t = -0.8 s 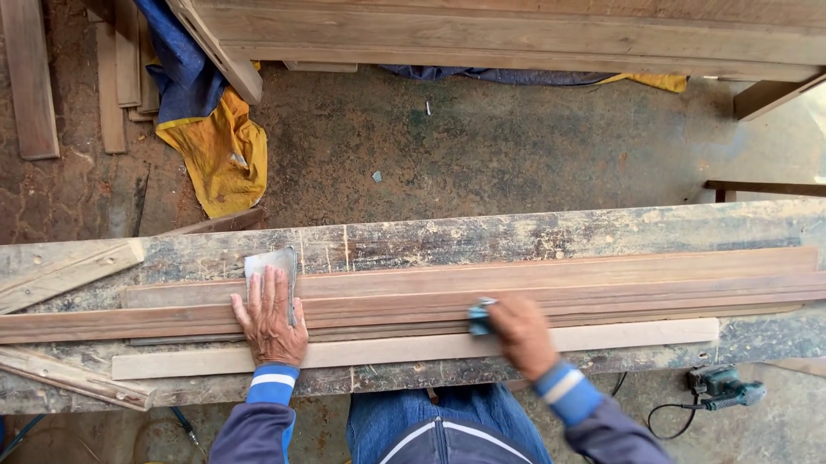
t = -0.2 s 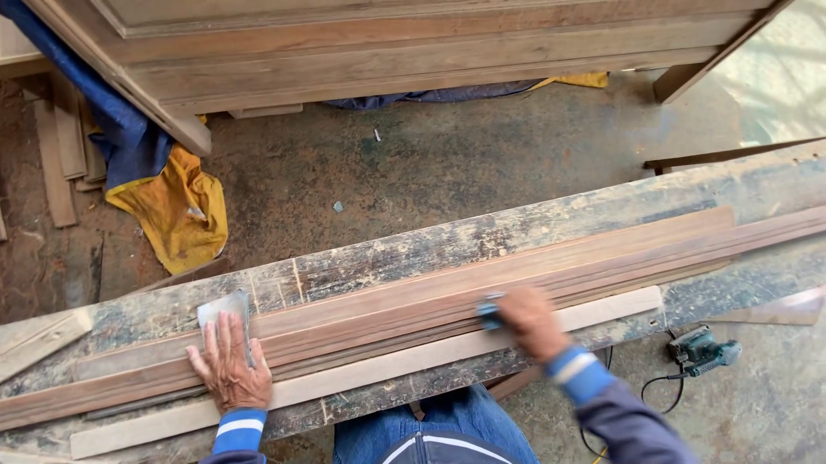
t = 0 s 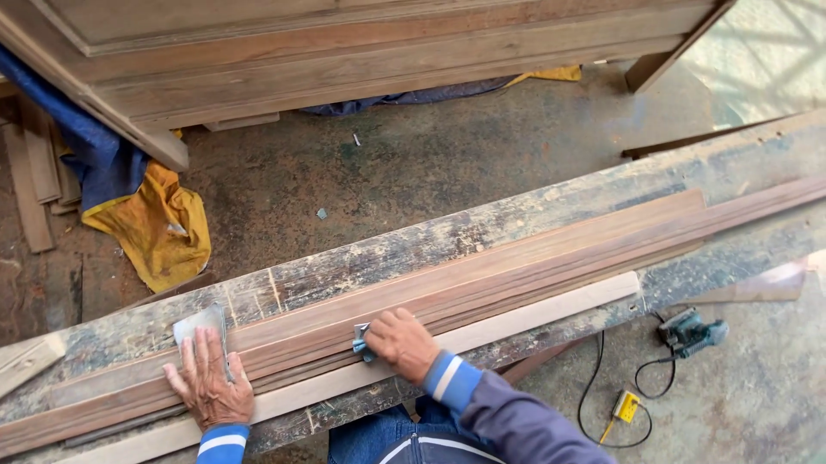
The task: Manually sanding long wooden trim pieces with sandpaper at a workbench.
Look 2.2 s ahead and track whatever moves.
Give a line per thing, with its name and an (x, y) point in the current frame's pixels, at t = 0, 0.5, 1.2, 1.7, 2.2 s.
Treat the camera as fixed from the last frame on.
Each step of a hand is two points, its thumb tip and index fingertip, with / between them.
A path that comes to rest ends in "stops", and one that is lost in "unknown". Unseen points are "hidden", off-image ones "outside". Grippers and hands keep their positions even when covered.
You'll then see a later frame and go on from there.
folded blue sandpaper: (364, 342) (422, 319) (287, 365) (246, 374) (317, 349)
gray sandpaper sheet: (201, 338) (197, 338) (203, 337) (119, 358) (101, 362)
left hand: (236, 356)/(214, 330) (231, 354)/(208, 329) (231, 353)/(205, 324) (144, 382)/(128, 349) (131, 385)/(113, 354)
right hand: (390, 336)/(386, 331) (430, 324)/(425, 312) (325, 362)/(309, 352) (264, 375)/(246, 367) (324, 354)/(313, 344)

